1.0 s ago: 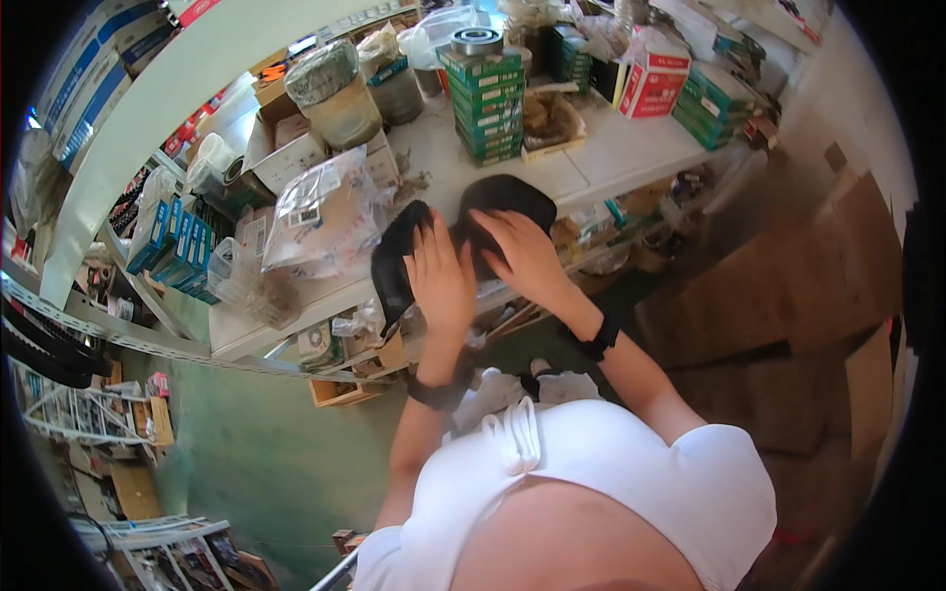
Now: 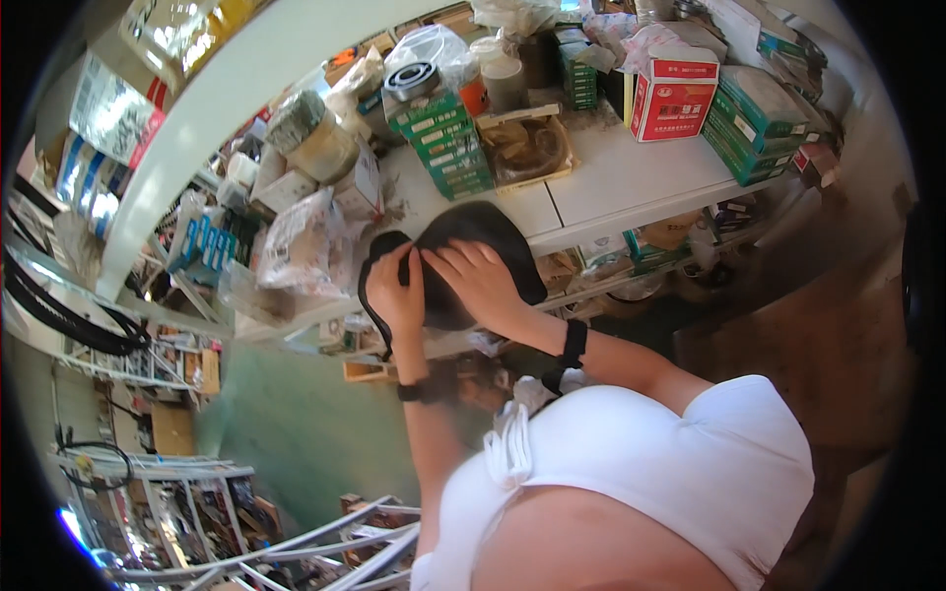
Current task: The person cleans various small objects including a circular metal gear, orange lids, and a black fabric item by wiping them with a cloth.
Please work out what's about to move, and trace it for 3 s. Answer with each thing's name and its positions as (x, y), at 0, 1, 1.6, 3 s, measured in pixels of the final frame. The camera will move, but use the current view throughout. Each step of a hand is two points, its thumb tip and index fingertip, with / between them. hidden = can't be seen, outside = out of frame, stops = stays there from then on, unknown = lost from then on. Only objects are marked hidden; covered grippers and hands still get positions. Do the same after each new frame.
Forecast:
left hand: (412, 252)/(409, 247) (416, 263)/(408, 240) (338, 301)/(316, 297) (262, 260)/(278, 281)
right hand: (455, 279)/(434, 250) (458, 276)/(438, 250) (443, 278)/(424, 248) (435, 263)/(429, 253)

